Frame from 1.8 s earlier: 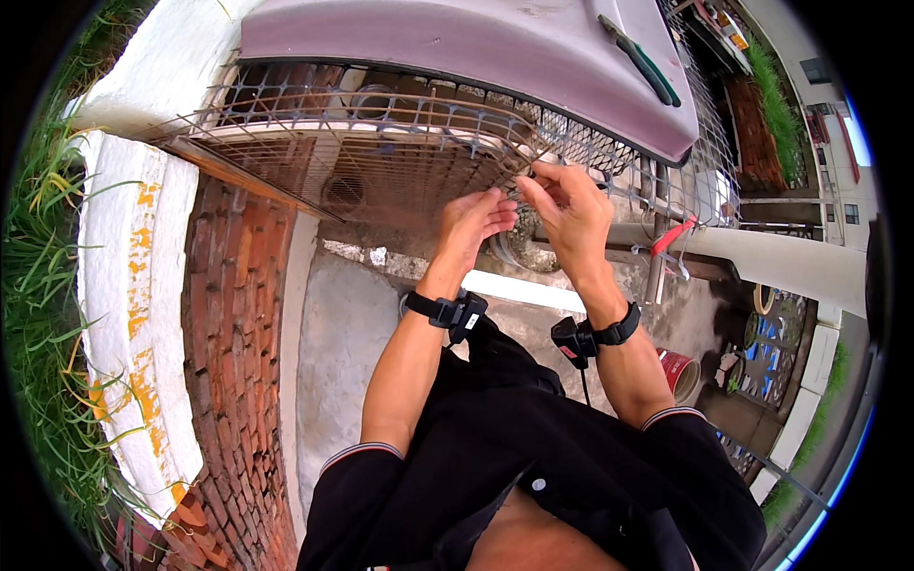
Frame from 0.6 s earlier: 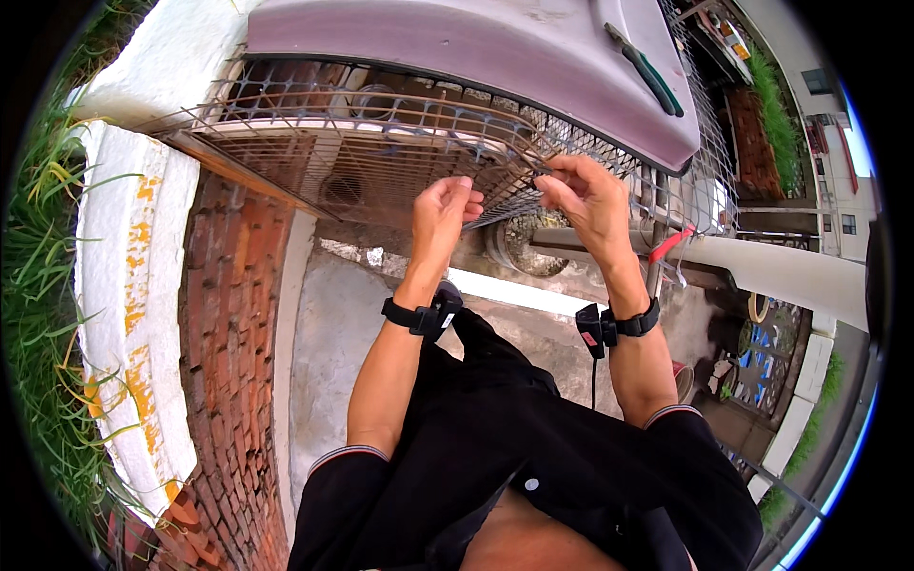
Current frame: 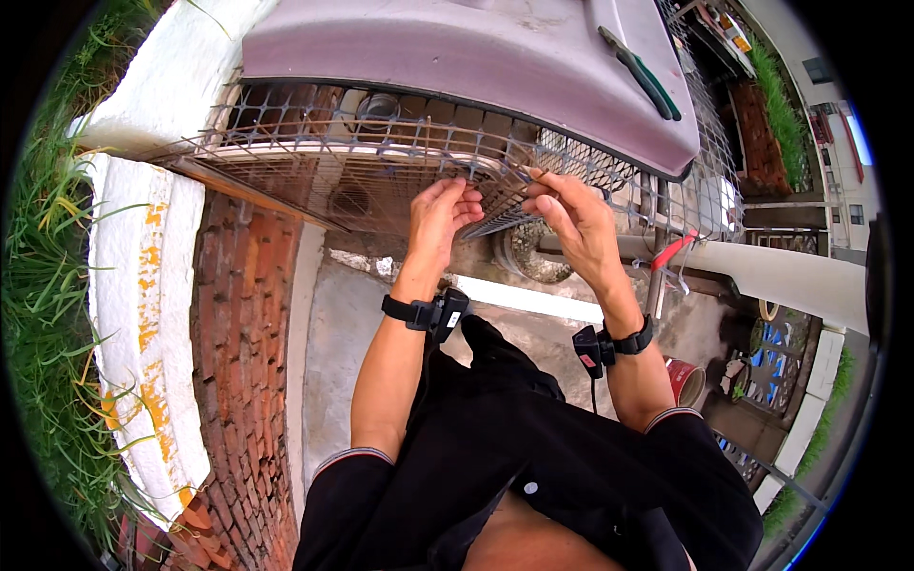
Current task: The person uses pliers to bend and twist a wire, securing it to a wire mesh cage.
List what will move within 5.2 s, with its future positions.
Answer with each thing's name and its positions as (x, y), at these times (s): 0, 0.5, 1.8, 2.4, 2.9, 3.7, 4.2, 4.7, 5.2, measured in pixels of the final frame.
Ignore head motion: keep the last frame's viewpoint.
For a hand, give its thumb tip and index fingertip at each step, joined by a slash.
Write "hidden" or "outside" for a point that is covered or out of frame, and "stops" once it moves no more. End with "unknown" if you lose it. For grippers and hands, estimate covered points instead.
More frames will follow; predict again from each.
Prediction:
left hand: (460, 176)/(470, 186) (457, 180)/(467, 184) (462, 181)/(470, 187) (463, 177)/(472, 183) (472, 184)/(481, 190) (483, 190)/(491, 196) unknown
right hand: (542, 199)/(537, 177) (547, 194)/(544, 178) (523, 198)/(524, 164) (526, 196)/(535, 171) (535, 184)/(542, 164) (535, 179)/(530, 161) (529, 168)/(525, 159) stops

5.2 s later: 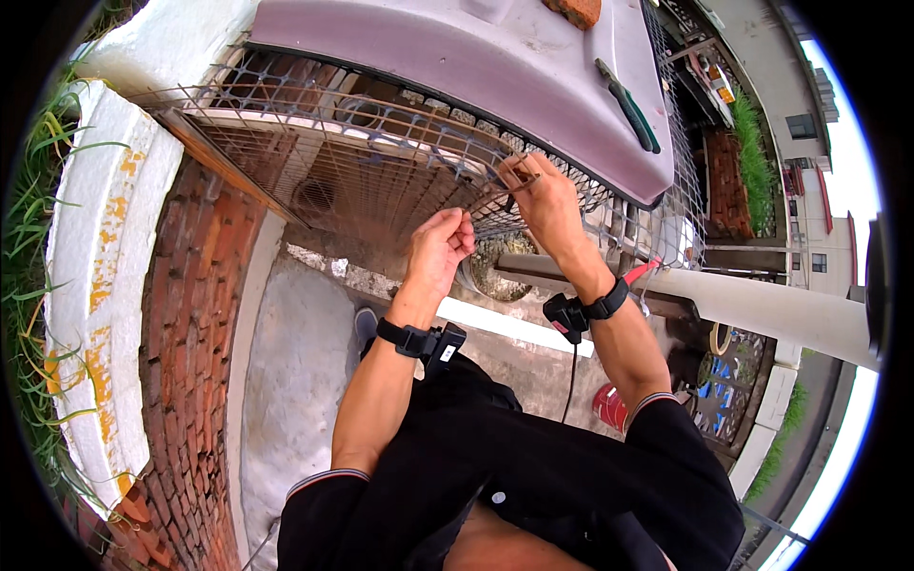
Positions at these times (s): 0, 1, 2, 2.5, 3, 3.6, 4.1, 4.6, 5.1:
left hand: (457, 209)/(465, 213) (454, 203)/(460, 209) (375, 237)/(385, 235) (381, 223)/(391, 224) (441, 186)/(455, 203) (444, 187)/(456, 199) stops
right hand: (514, 178)/(512, 168) (515, 179)/(515, 170) (524, 172)/(524, 158) (512, 198)/(522, 169) (497, 218)/(509, 182) (511, 222)/(516, 198) (515, 243)/(515, 213) (535, 222)/(539, 201) (521, 219)/(532, 192)

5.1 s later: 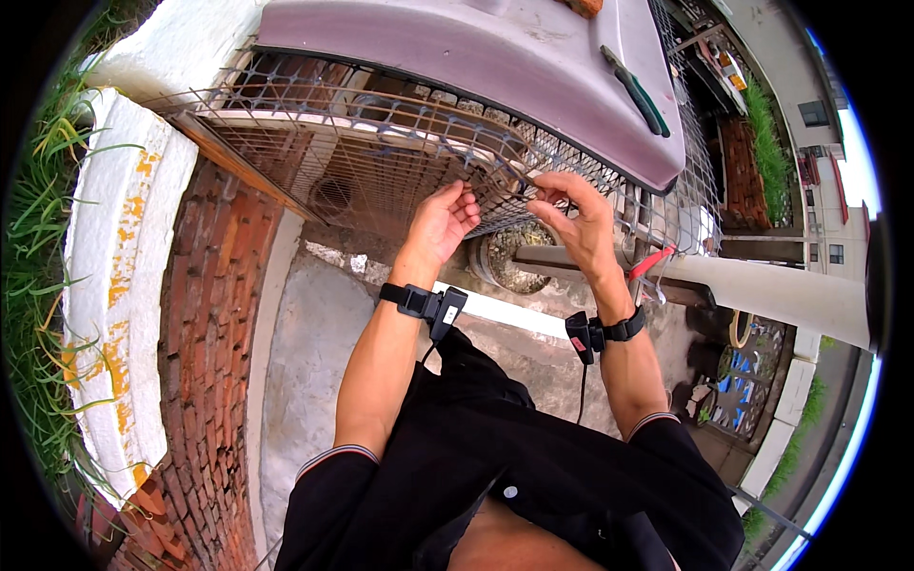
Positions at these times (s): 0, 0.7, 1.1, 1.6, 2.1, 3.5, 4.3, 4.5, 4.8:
bent piece of rusty wire: (504, 183) (503, 180) (504, 181) (502, 180) (503, 181) (607, 239) (510, 287) (494, 267) (453, 265)
left hand: (457, 180)/(465, 187) (461, 183)/(468, 192) (463, 185)/(469, 193) (462, 186)/(469, 194) (462, 186)/(468, 195) (463, 232)/(468, 237) (498, 290)/(522, 304) (483, 287)/(510, 284) (448, 288)/(473, 278)
right hand: (532, 208)/(541, 180) (526, 194)/(535, 173) (525, 194)/(531, 169) (525, 190)/(529, 168) (525, 189)/(527, 169) (641, 247)/(636, 226) (605, 149)/(617, 132) (638, 103)/(660, 100) (629, 92)/(640, 89)

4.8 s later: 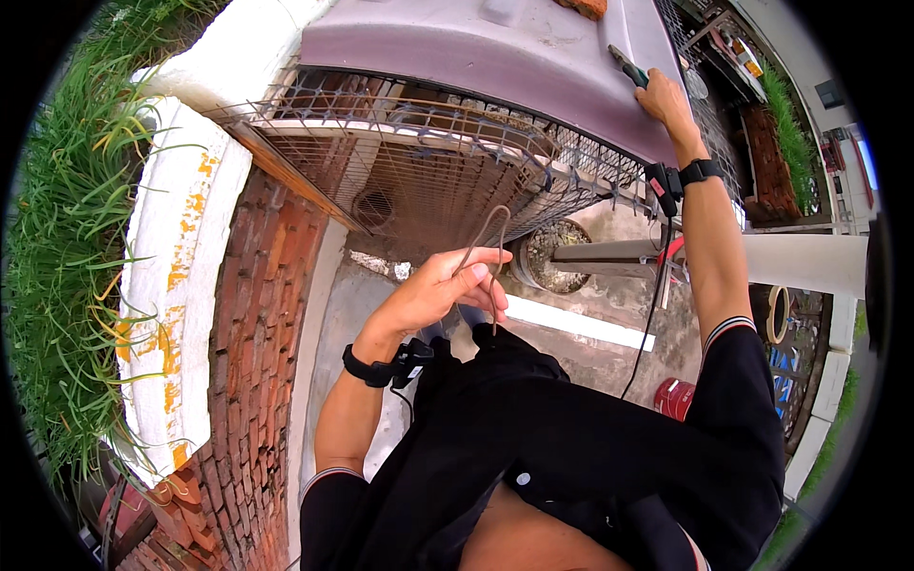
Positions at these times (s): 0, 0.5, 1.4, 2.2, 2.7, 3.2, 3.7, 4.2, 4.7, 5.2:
green-handled pliers: (637, 76) (673, 78) (537, 299) (597, 312) (585, 329) (576, 309) (574, 270) (576, 312) (591, 335) (584, 345)
bent piece of rusty wire: (491, 246) (476, 248) (491, 302) (566, 332) (563, 346) (544, 343) (546, 320) (545, 324) (547, 333) (527, 336)
left hand: (488, 264)/(510, 259) (473, 265)/(495, 260) (479, 307)/(511, 331) (571, 339)/(588, 355) (549, 323)/(603, 375) (563, 328)/(616, 355) (570, 310)/(618, 336) (553, 314)/(584, 352) (554, 333)/(573, 373) (543, 345)/(560, 393)
right hand: (641, 87)/(651, 83) (658, 87)/(640, 77) (534, 320)/(533, 283) (588, 329)/(595, 303) (569, 344)/(576, 327) (562, 328)/(576, 309) (545, 309)/(566, 290) (564, 324)/(572, 302) (572, 354)/(569, 342) (567, 371)/(556, 359)

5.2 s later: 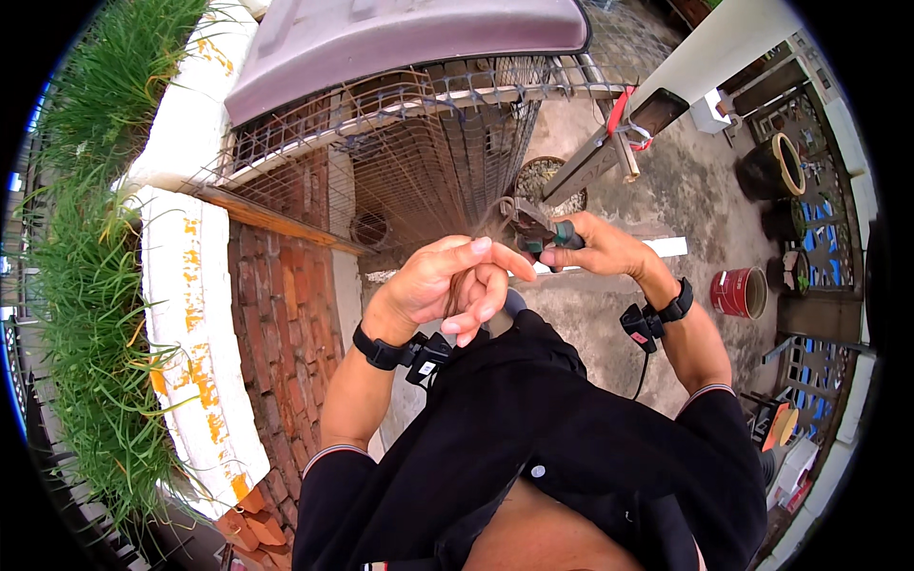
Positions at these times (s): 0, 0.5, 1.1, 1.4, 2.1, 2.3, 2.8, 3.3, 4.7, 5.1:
green-handled pliers: (554, 233) (564, 238) (553, 288) (552, 319) (549, 316) (548, 313) (555, 311) (554, 319) (563, 270) (557, 278)
bent piece of rusty wire: (477, 238) (483, 262) (471, 299) (485, 300) (448, 289) (458, 284) (482, 278) (484, 279) (470, 238) (479, 246)
left hand: (480, 232)/(529, 276) (484, 258)/(525, 304) (479, 281)/(500, 326) (476, 304)/(488, 320) (451, 302)/(444, 279) (461, 290)/(462, 279) (465, 283)/(472, 275) (452, 281)/(459, 276) (417, 259)/(409, 239) (469, 265)/(463, 243)
right hand: (544, 262)/(532, 257) (564, 261)/(549, 245) (557, 323)/(549, 314) (546, 352)/(542, 346) (544, 336)/(535, 340) (546, 331)/(536, 338) (553, 330)/(542, 335) (553, 346)/(540, 340) (560, 296)/(556, 294) (554, 298)/(555, 297)

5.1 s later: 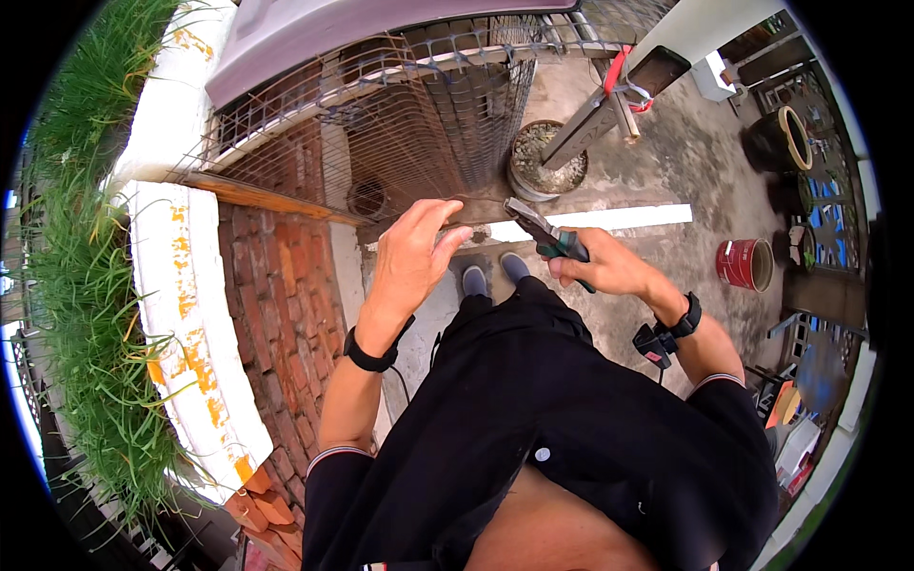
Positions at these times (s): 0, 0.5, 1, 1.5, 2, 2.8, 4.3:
green-handled pliers: (556, 243) (616, 269) (645, 272) (633, 243) (598, 219) outside outside
bent piece of rusty wire: (471, 210) (544, 211) (598, 225) (565, 200) (538, 208) (416, 194) (457, 65)
left hand: (461, 231)/(454, 207) (523, 219)/(521, 217) (589, 225)/(574, 229) (549, 199)/(535, 231) (518, 208)/(503, 241) (405, 218)/(419, 239) (442, 136)/(421, 107)
right hand: (553, 265)/(554, 262) (585, 288)/(584, 295) (621, 292)/(613, 288) (618, 266)/(617, 263) (586, 244)/(586, 239) (521, 2)/outside (492, 35)/(491, 27)

